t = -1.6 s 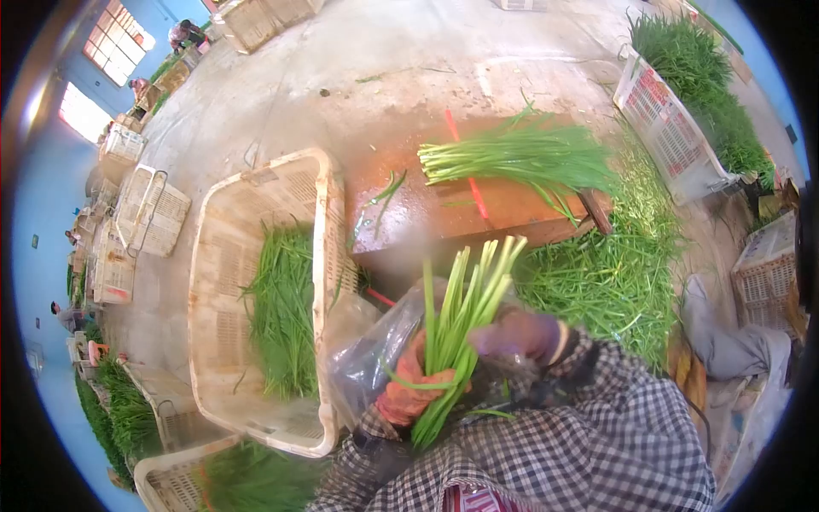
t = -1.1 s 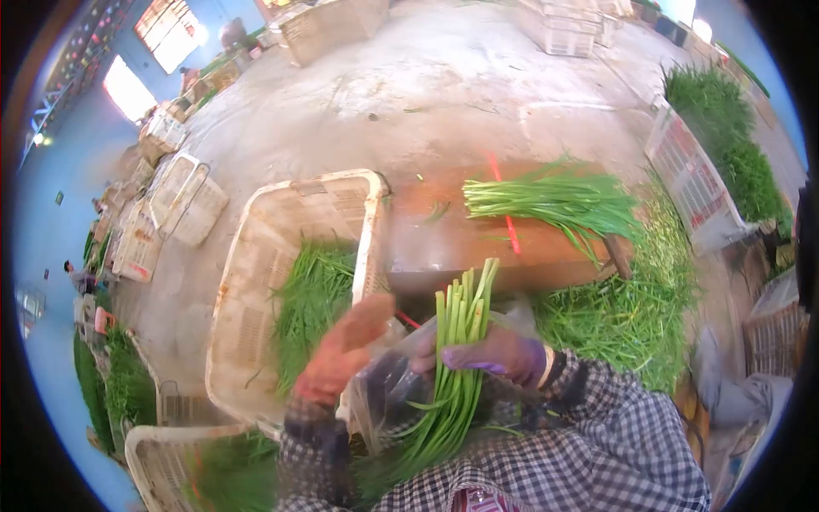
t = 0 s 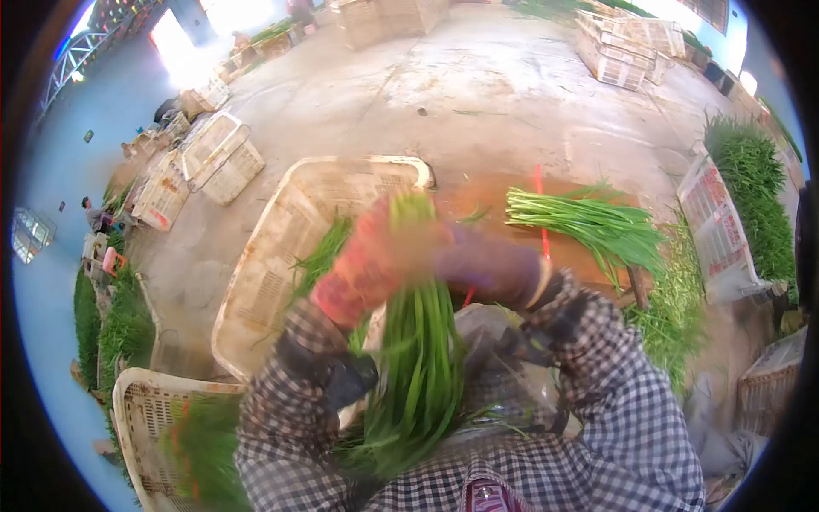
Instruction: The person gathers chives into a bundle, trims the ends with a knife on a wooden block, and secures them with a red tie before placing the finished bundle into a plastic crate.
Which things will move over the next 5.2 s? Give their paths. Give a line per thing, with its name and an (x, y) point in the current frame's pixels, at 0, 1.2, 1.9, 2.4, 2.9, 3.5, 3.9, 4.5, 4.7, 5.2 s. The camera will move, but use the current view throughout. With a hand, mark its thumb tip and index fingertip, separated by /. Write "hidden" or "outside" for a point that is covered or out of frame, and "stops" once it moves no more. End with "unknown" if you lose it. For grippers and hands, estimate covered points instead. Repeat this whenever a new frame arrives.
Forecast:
bunch of green chives: (417, 339) (532, 131) (569, 220) (570, 219) hidden hidden hidden hidden hidden hidden
left hand: (435, 237)/(439, 219) (477, 84)/(464, 70) (557, 241)/(558, 194) (550, 207)/(548, 208) (517, 207)/(517, 185) (314, 358)/(302, 344) (324, 371)/(319, 367) (358, 362)/(347, 362) (329, 349)/(326, 347) (343, 383)/(340, 379)
right hand: (420, 258)/(380, 239) (557, 156)/(561, 145) (579, 224)/(578, 217) (590, 198)/(590, 166) (565, 230)/(563, 193) (522, 255)/(525, 228) (523, 299)/(523, 280) (521, 319)/(519, 306) (523, 320)/(522, 309) unknown

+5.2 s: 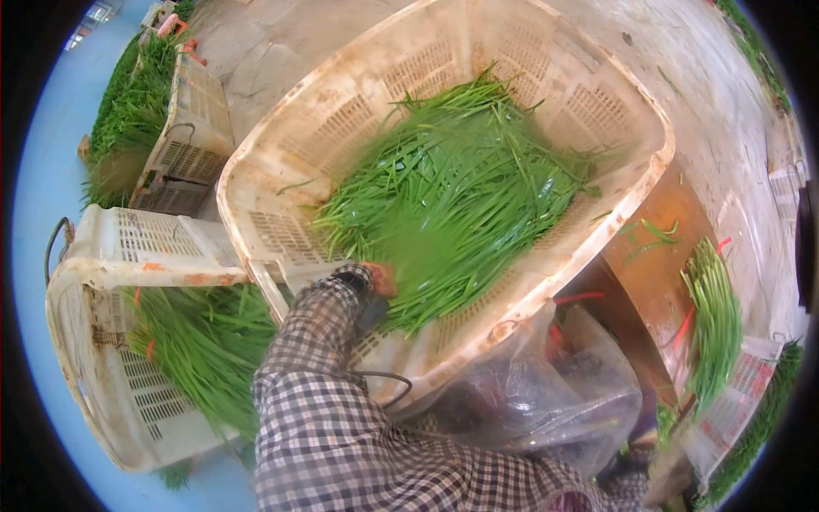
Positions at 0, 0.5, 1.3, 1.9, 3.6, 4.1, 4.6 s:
bunch of green chives: hidden (444, 274) (438, 242) (424, 149) hidden hidden hidden
left hand: (391, 296)/(387, 281) (405, 328)/(392, 312) (421, 286)/(426, 289) (393, 190)/(392, 186) (521, 297)/(532, 275) unknown

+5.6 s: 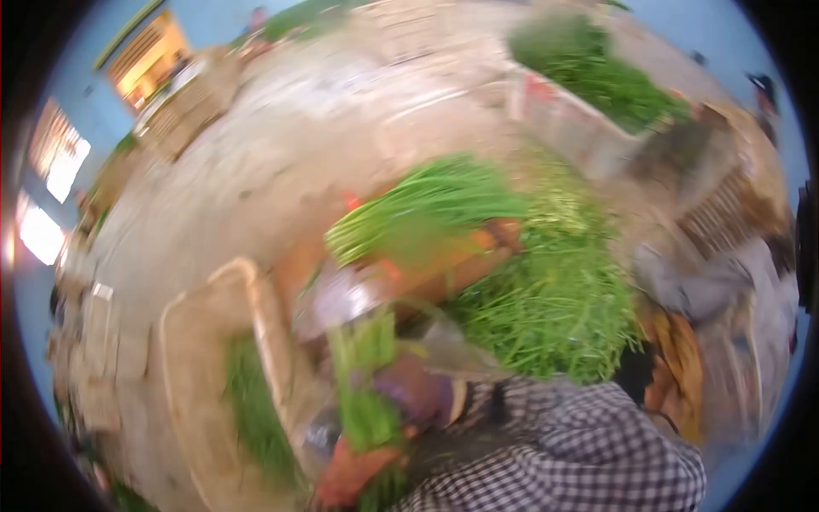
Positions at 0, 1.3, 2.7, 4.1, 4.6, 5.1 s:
bunch of green chives: (369, 410) (415, 403) (428, 406) (427, 406) (408, 409) (248, 431)
left hand: (396, 442)/(396, 423) (435, 417)/(430, 391) (428, 418)/(438, 404) (436, 430)/(439, 404) (408, 428)/(416, 409) (222, 432)/(228, 376)
right hand: (352, 410)/(326, 382) (442, 370)/(429, 356) (486, 305)/(469, 318) (469, 353)/(462, 328) (486, 318)/(473, 294) (413, 355)/(392, 341)

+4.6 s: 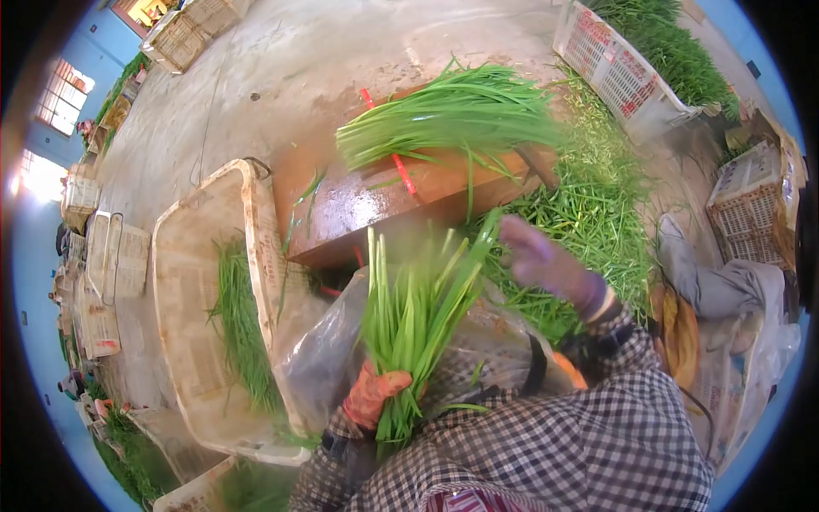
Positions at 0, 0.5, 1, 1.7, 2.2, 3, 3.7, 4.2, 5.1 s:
bunch of green chives: (407, 352) (212, 378) (232, 382) (264, 387) (321, 338) (397, 303) (392, 298) (408, 312) (407, 325)
left hand: (405, 378)/(416, 353) (182, 380)/(192, 306) (173, 367)/(174, 299) (148, 386)/(143, 366) (330, 336)/(324, 302) (416, 305)/(413, 275) (408, 306)/(405, 281) (426, 328)/(428, 288) (433, 340)/(433, 316)
right hand: (516, 257)/(503, 223) (425, 290)/(400, 267) (343, 406)/(324, 386) (465, 306)/(466, 307) (509, 279)/(507, 283) (529, 239)/(534, 208) (518, 302)/(503, 272) (470, 288)/(462, 288) (528, 264)/(505, 244)

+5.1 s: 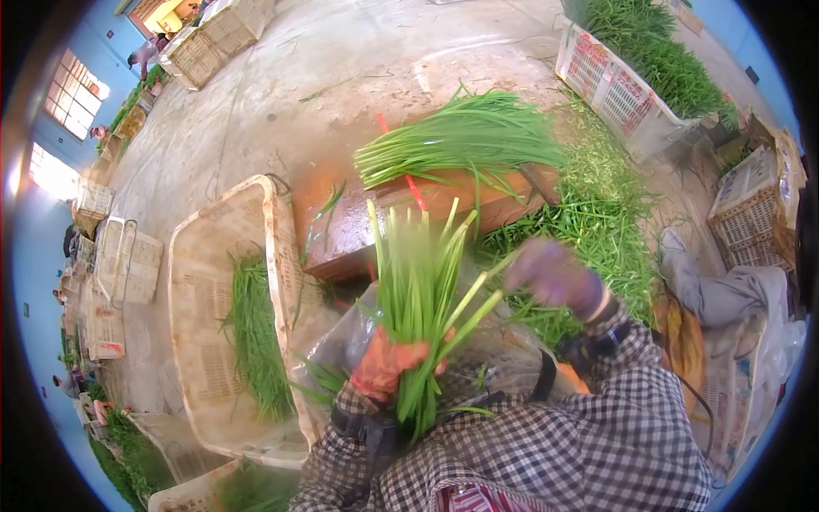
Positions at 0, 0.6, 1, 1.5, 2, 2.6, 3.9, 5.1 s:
bunch of green chives: (418, 326) (430, 325) (425, 330) (438, 328) (435, 327) (422, 336) (419, 350) (421, 375)
left hand: (442, 339)/(442, 320) (447, 346)/(443, 307) (438, 351)/(433, 312) (461, 354)/(463, 318) (461, 346)/(460, 307) (435, 358)/(443, 337) (437, 297)/(438, 273) (446, 305)/(456, 264)
right hand: (530, 272)/(509, 255) (474, 293)/(442, 283) (477, 280)/(446, 282) (461, 269)/(449, 257) (445, 301)/(444, 300) (571, 215)/(543, 223) (430, 332)/(402, 313) (349, 329)/(291, 241)

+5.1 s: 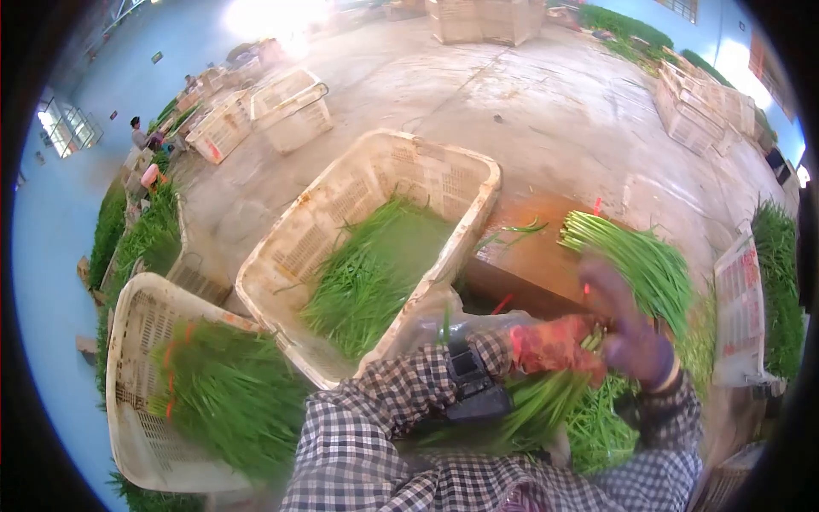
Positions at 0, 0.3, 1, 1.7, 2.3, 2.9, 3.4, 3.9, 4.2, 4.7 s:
bunch of green chives: (537, 403) (529, 386) (334, 161) (444, 157) (522, 118) (656, 196) (635, 247) stops
left hand: (603, 370)/(619, 350) (597, 333)/(616, 299) (336, 51)/(327, 20) (462, 6)/outside (557, 65)/outside (584, 156)/(584, 143) (572, 198)/(567, 192) (610, 229)/(603, 212) (608, 228)/(596, 232) (609, 226)/(601, 230)
right hand: (605, 341)/(599, 263) (642, 268)/(632, 186) (559, 309)/(548, 287) (437, 236)/(449, 211) (442, 156)/(515, 64) (662, 204)/(663, 194) (625, 261)/(629, 251) (621, 263)/(624, 254) (631, 257)/(637, 246) (606, 260)/(613, 231)

